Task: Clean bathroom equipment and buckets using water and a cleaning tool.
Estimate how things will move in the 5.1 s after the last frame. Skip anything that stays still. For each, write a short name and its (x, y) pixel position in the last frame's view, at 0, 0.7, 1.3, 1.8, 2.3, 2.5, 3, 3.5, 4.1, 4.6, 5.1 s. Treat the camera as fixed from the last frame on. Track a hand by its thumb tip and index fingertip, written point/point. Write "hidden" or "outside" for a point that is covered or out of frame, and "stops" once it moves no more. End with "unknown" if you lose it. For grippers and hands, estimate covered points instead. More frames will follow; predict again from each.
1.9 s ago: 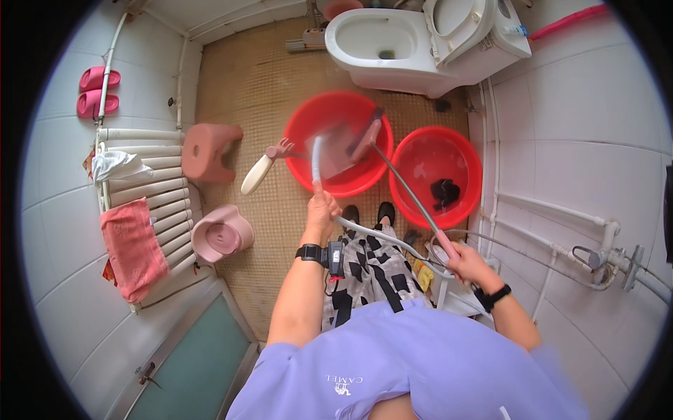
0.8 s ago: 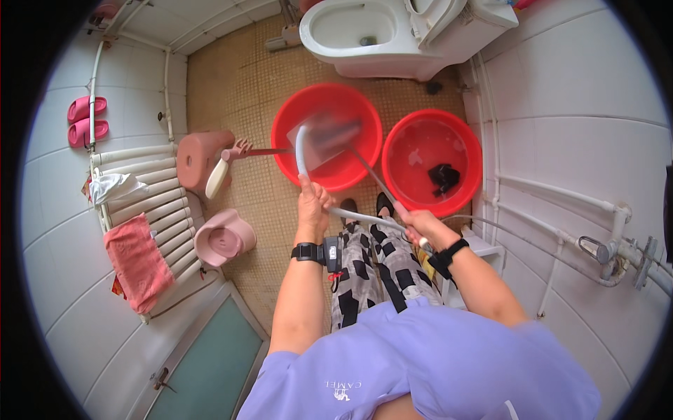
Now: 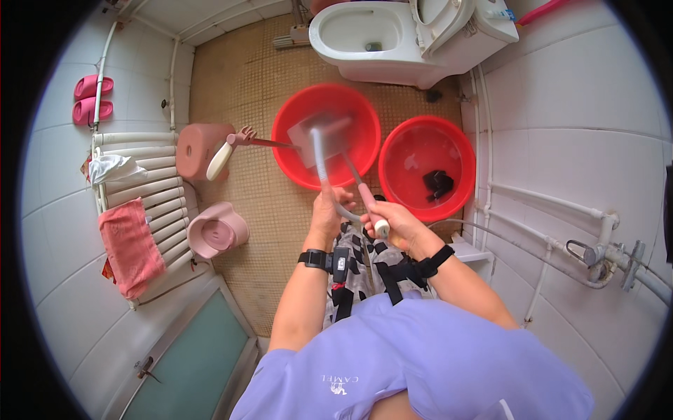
pink broom with metal pole: (351, 168) (314, 136) (345, 153) (324, 170) (327, 176) (329, 180) (331, 173) (318, 170) (327, 171) (323, 188) (328, 184)
white corrugated hose: (325, 182) (335, 178) (372, 166) (398, 162) (399, 161) (407, 161) (403, 162) (398, 161) (394, 159) (391, 154) (389, 149)
left hand: (320, 179)/(336, 196) (330, 192)/(351, 187) (370, 176)/(375, 173) (319, 188)/(326, 186) (317, 200)/(323, 199) (311, 217)/(321, 212) (339, 202)/(346, 210) (326, 203)/(331, 202) (325, 203)/(327, 210) (324, 259)/(320, 236) (331, 253)/(327, 224)
right hand: (371, 203)/(363, 211) (330, 185)/(336, 195) (369, 182)/(373, 189) (399, 171)/(396, 181) (400, 166)/(397, 175) (406, 168)/(403, 176) (405, 170)/(400, 175) (400, 168)/(396, 174) (391, 163)/(389, 172) (392, 159)/(390, 170) (389, 153)/(386, 160)

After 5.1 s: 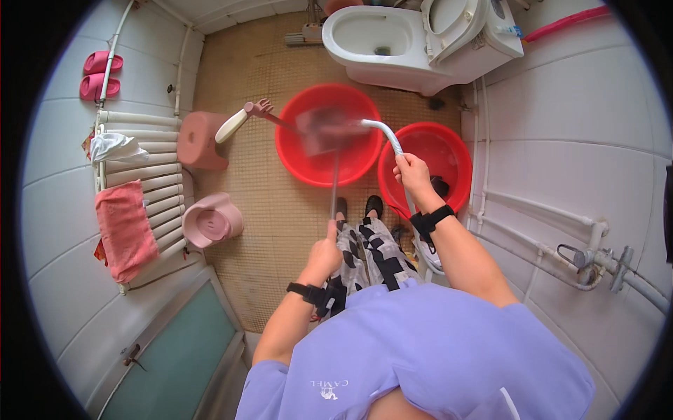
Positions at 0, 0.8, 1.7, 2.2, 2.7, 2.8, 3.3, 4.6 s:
pink broom with metal pole: (335, 181) (337, 176) (329, 150) (367, 136) (361, 138) (361, 135) (320, 132) (277, 232)
white corrugated hose: (399, 151) (389, 152) (388, 143) (448, 148) (445, 165) (454, 165) (448, 177) (383, 152)
left hand: (333, 249)/(331, 220) (337, 232)/(331, 212) (318, 165)/(324, 160) (357, 78)/(358, 78) (340, 58)/(349, 60) (334, 55)/(345, 57) (303, 109)/(313, 114) (260, 362)/(252, 327)
right hand: (398, 155)/(394, 162) (388, 156)/(384, 162) (389, 148)/(386, 152) (452, 166)/(444, 156) (463, 200)/(460, 180) (461, 200)/(459, 182) (453, 196)/(450, 182) (381, 160)/(378, 154)

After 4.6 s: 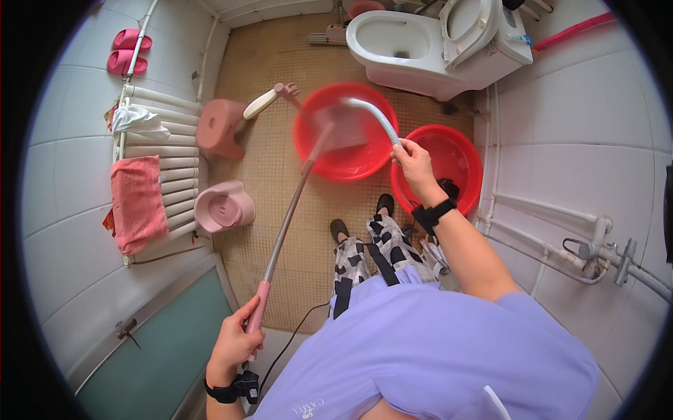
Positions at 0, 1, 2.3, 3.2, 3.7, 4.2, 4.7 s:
pink broom with metal pole: (292, 205) (309, 212) (330, 177) (311, 128) (330, 148) (355, 207) (367, 209)
pink long-handled dustpan: (311, 115) (311, 115) (311, 115) (311, 115) (324, 135) (340, 143) (327, 116)
white corrugated hose: (395, 140) (399, 155) (408, 153) (386, 161) (387, 160) (371, 167) (382, 170)
left hand: (262, 335)/(258, 300) (272, 304)/(279, 276) (281, 215)/(281, 211) (260, 129)/(253, 127) (290, 173)/(287, 141) (324, 149)/(318, 154) (314, 155)/(304, 150)
right hand: (394, 146)/(391, 141) (402, 167)/(400, 165) (411, 161)/(409, 164) (384, 164)/(383, 162) (386, 163)/(384, 161) (371, 170)/(372, 172) (382, 172)/(381, 175)

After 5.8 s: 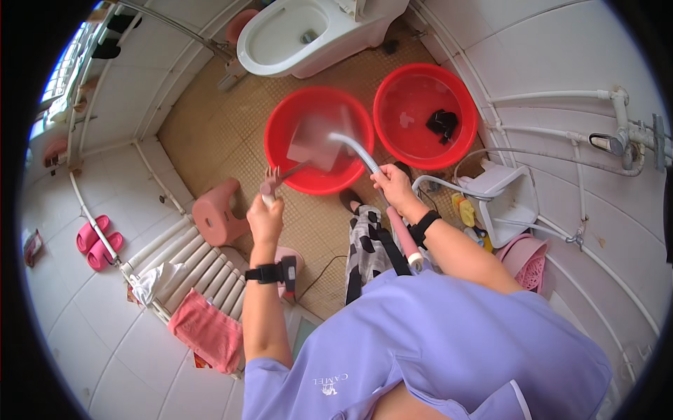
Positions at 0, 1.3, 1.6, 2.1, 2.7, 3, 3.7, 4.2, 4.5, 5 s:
pink broom with metal pole: (393, 215) (400, 209) (399, 206) (377, 215) (378, 182) (377, 159) (349, 150) (330, 132) (339, 128) (341, 167)
pink long-handled dustpan: (308, 160) (306, 170) (316, 172) (324, 192) (326, 201) (327, 201) (346, 168) (318, 183) (305, 188) (281, 194)
white corrugated hose: (373, 167) (381, 165) (369, 162) (337, 174) (339, 166) (342, 152) (346, 127) (345, 138) (329, 135) (320, 160)
left hand: (274, 197)/(268, 197) (339, 265)/(335, 261) (340, 306)/(337, 300) (354, 299)/(352, 298) (366, 286)/(373, 291) (366, 282)/(371, 285) (394, 257)/(394, 260) (377, 286)/(378, 280) (367, 295)/(368, 290) (331, 301)/(334, 298)
right hand: (374, 173)/(375, 173) (381, 167)/(377, 168) (375, 165)/(372, 166) (348, 173)/(349, 175) (350, 158)/(352, 160) (348, 149)/(351, 150) (351, 151)/(353, 148) (343, 147)/(346, 145) (335, 134)/(337, 133) (333, 155)/(332, 142)

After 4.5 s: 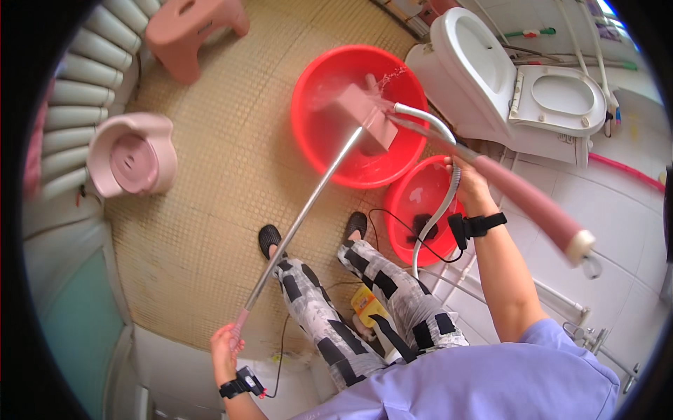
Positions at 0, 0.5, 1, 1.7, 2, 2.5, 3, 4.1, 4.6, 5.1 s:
pink broom with metal pole: (463, 153) (435, 181) (471, 191) (482, 155) (455, 140) (507, 214) (517, 222) (486, 238) (494, 202) (447, 178)
pink long-handled dustpan: (354, 139) (479, 120) (476, 143) (406, 146) (386, 134) (414, 169) (422, 170) (461, 188) (437, 130) (525, 79)
white corrugated hose: (451, 145) (455, 156) (494, 183) (524, 310) (499, 377) (470, 392) (472, 389) (465, 343) stops
left hand: (229, 334)/(231, 327) (276, 362)/(277, 354) (553, 191)/(522, 182) (490, 107)/(475, 106) (459, 68)/(439, 72) (562, 172)/(549, 206) (562, 202)/(545, 218) (486, 285)/(464, 264) (407, 138)/(427, 66) unknown
right hand: (452, 151)/(448, 153) (451, 164)/(451, 154) (486, 179)/(475, 174) (516, 310)/(511, 308) (495, 372)/(493, 371) (466, 387)/(465, 388) (469, 385)/(466, 387) (478, 266)/(452, 268) (472, 273)/(474, 280) (448, 253)/(439, 247)

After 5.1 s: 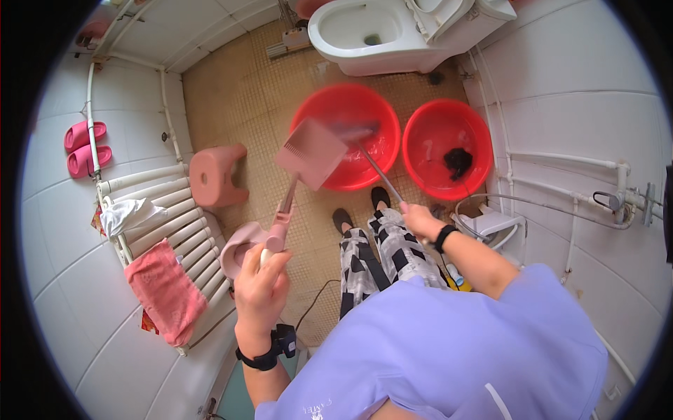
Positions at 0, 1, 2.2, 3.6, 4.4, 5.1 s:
pink broom with metal pole: (379, 171) (412, 167) (389, 151) (438, 173) (438, 166) (423, 180)
pink long-handled dustpan: (303, 168) (315, 201) (293, 217) (339, 162) (354, 142) (343, 143)
left hand: (277, 268)/(285, 252) (258, 292)/(253, 277) (260, 321)/(250, 310) (299, 199)/(297, 169) (316, 188)/(305, 174) (333, 163)/(320, 169)
right hand: (406, 214)/(404, 210) (471, 209)/(467, 218) (434, 165)/(419, 164) (502, 231)/(485, 223) (501, 241)/(486, 231) (489, 249)/(474, 239)

